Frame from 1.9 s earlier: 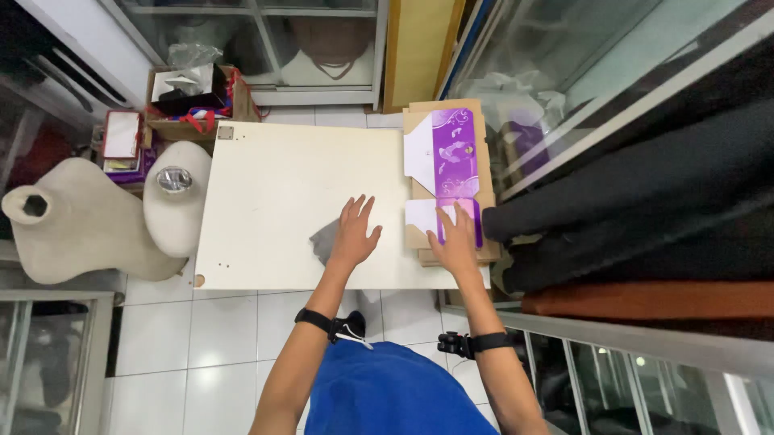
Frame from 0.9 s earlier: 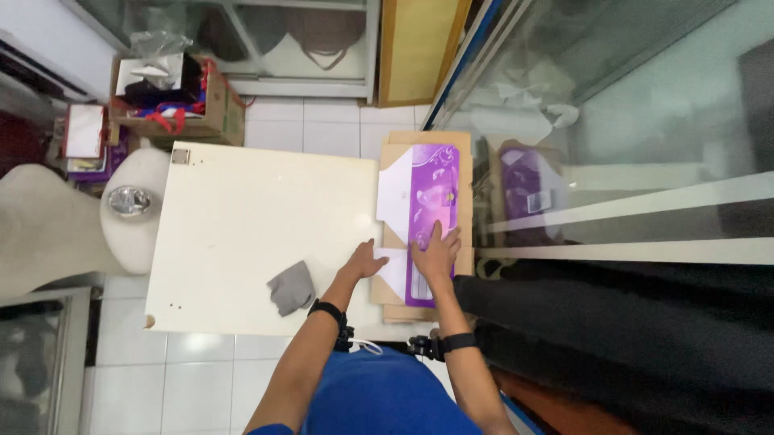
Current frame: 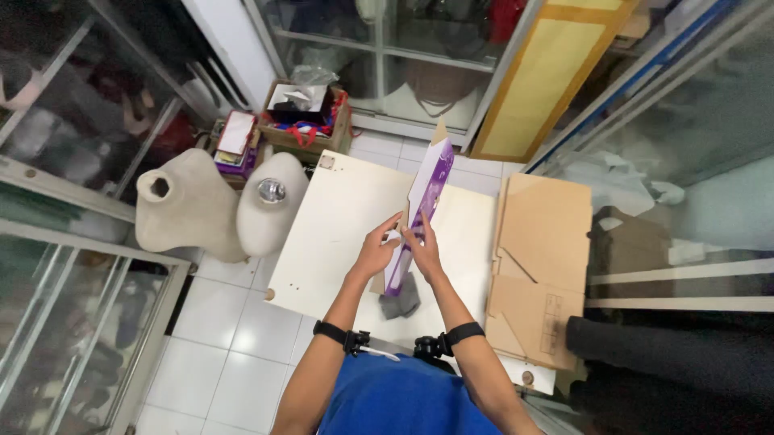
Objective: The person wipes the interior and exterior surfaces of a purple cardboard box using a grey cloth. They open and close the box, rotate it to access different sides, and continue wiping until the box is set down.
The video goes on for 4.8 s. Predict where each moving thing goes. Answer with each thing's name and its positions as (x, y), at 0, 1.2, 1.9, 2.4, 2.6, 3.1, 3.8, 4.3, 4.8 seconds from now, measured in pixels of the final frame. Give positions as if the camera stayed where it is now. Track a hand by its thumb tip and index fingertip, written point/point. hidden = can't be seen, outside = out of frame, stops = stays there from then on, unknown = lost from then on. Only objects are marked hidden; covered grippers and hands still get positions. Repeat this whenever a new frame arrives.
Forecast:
purple cardboard box: (421, 210) (378, 237) (371, 232) (350, 226) (350, 225) (359, 222) (358, 221) (370, 222) (371, 221)
left hand: (398, 240)/(401, 211) (351, 242)/(347, 215) (384, 239)/(380, 219) (343, 216)/(343, 198) (337, 216)/(338, 203) (348, 230)/(346, 198) (345, 233)/(339, 198) (356, 221)/(353, 199) (360, 219)/(359, 206)
right hand: (405, 228)/(422, 211) (400, 242)/(400, 230) (388, 247)/(393, 227) (378, 235)/(383, 231) (381, 236)/(383, 240) (380, 252)/(391, 239) (380, 220)/(399, 194) (397, 258)/(409, 227) (376, 260)/(391, 234)

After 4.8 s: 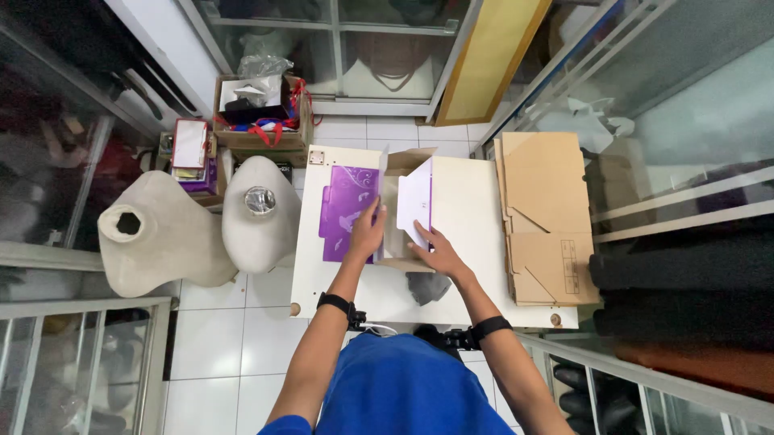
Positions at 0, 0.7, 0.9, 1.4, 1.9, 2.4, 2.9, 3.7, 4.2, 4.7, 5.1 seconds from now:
purple cardboard box: (397, 208) (394, 206) (392, 204) (387, 208) (390, 210) (387, 216) (382, 211) (383, 216) stops
left hand: (385, 208)/(377, 196) (402, 222)/(362, 207) (403, 219)/(364, 210) (400, 220)/(365, 216) (400, 225)/(367, 220) (396, 221)/(372, 188) (392, 218)/(368, 186) (394, 220)/(369, 190) stops
right hand: (411, 245)/(417, 216) (427, 273)/(413, 243) (410, 267)/(412, 260) (409, 234)/(421, 236) (409, 231)/(427, 225) (411, 214)/(425, 198) (398, 171)/(406, 177) (408, 190)/(412, 186) (409, 193)/(419, 178) (409, 202)/(419, 193) (404, 216)/(419, 195)

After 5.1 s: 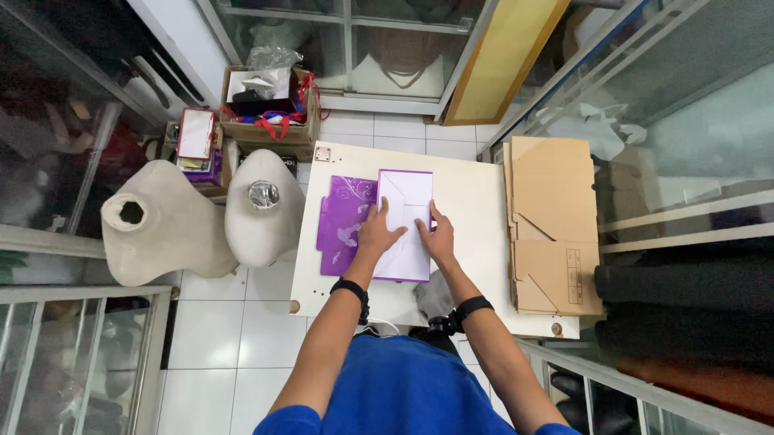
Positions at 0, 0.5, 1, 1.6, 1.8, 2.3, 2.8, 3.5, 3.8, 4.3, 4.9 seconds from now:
purple cardboard box: (397, 225) (397, 226) (399, 200) (395, 178) (396, 178) (410, 192) (408, 210) (407, 209) (411, 211) (423, 212) (419, 212)
grey cloth: (433, 297) (433, 297) (433, 297) (433, 297) (433, 297) (433, 297) (433, 297) (433, 297) (433, 297) (446, 292) (484, 220)
left hand: (406, 231)/(381, 195) (405, 232)/(375, 210) (409, 225)/(388, 184) (396, 173)/(365, 163) (367, 176)/(360, 174) (366, 188)/(370, 183) (367, 225)/(355, 208) (362, 222)/(350, 210) (373, 233)/(359, 216) (391, 268)/(381, 246) (378, 232)/(369, 203)
right hand: (416, 221)/(432, 200) (417, 226)/(432, 210) (427, 211)/(441, 199) (425, 211)/(428, 192) (425, 216)/(440, 188) (423, 228)/(425, 217) (403, 248)/(397, 241) (442, 248)/(460, 222) (440, 284)/(461, 249) (446, 290)/(447, 278) (487, 222)/(495, 209)

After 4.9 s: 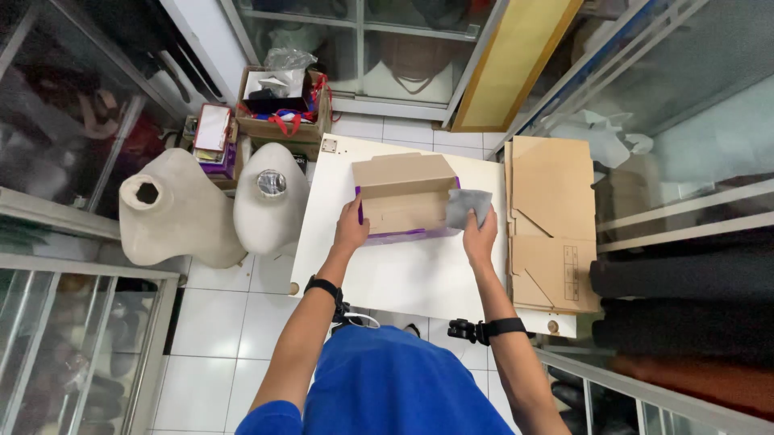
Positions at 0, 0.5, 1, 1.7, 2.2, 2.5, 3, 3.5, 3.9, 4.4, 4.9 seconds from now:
purple cardboard box: (406, 201) (406, 203) (410, 205) (400, 203) (400, 208) (404, 210) (390, 204) (387, 204) (390, 213) (391, 209) (396, 211)
grey cloth: (467, 208) (427, 208) (398, 209) (361, 228) (367, 214) (373, 202) (396, 205) (430, 230) (444, 213) (430, 196) (406, 191)
left hand: (366, 219)/(358, 190) (355, 220)/(356, 192) (357, 224)/(360, 199) (354, 216)/(357, 197) (348, 217)/(354, 194) (352, 223)/(357, 194) (339, 223)/(347, 192) (331, 217)/(334, 186) (345, 187)/(331, 177) (349, 190)/(348, 170) (351, 183)/(354, 173)
right hand: (471, 212)/(480, 200) (439, 220)/(448, 212) (397, 216)/(403, 211) (361, 235)/(356, 230) (412, 242)/(420, 243) (384, 209)/(376, 187) (414, 218)/(401, 198) (446, 250)/(432, 231) (451, 212)/(448, 201) (433, 215)/(432, 199) (397, 216)/(401, 182)

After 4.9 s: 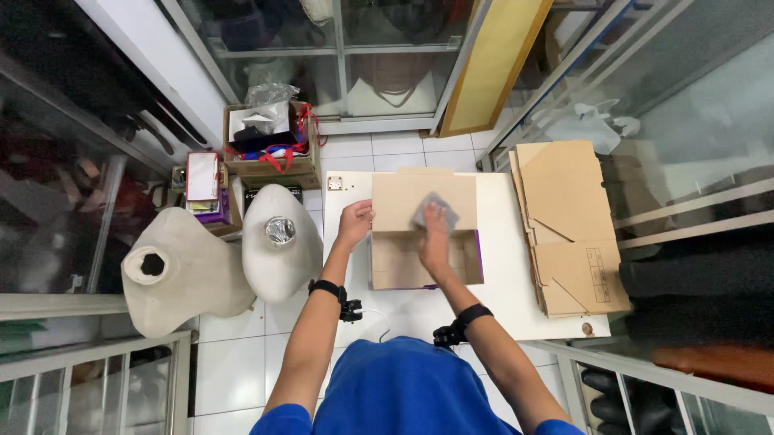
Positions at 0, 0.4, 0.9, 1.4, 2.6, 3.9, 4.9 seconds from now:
purple cardboard box: (424, 233) (423, 232) (430, 232) (434, 229) (440, 225) (417, 216) (418, 222)
grey cloth: (435, 214) (438, 216) (396, 208) (421, 181) (397, 233) (498, 236) (498, 236)
left hand: (374, 212)/(374, 201) (372, 214)/(374, 199) (375, 214)/(383, 196) (383, 218)/(385, 198) (387, 207)/(387, 206) (377, 239)/(361, 208) (372, 222)/(365, 207)
right hand: (428, 239)/(427, 205) (442, 240)/(425, 216) (403, 235)/(380, 213) (418, 209)/(406, 176) (408, 259)/(382, 237) (475, 226)/(475, 218) (464, 212)/(461, 196)

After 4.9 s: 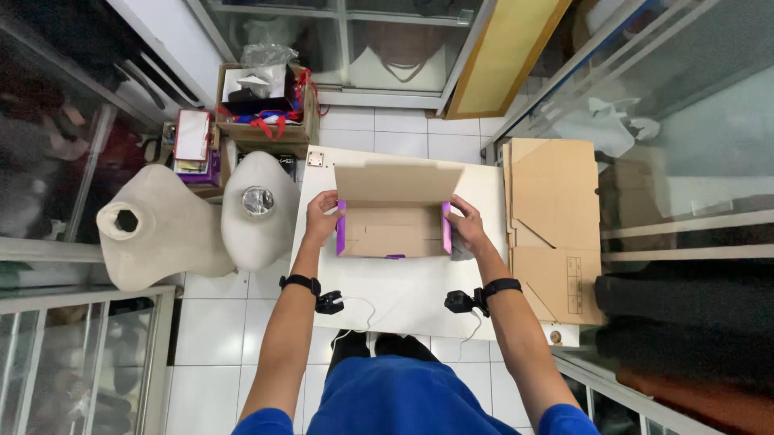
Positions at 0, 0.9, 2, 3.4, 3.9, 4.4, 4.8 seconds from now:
purple cardboard box: (394, 216) (399, 242) stops
left hand: (345, 211)/(341, 194) (375, 265)/(356, 221) (385, 276)/(369, 224) (388, 261)/(370, 228) (399, 261)/(368, 224) (399, 268)/(368, 228) (404, 272)/(368, 227)
right hand: (444, 212)/(444, 194) (419, 284)/(420, 243) (426, 268)/(422, 242) (423, 276)/(421, 249) (427, 270)/(423, 242) (429, 276)/(427, 247) (431, 269)/(428, 242)

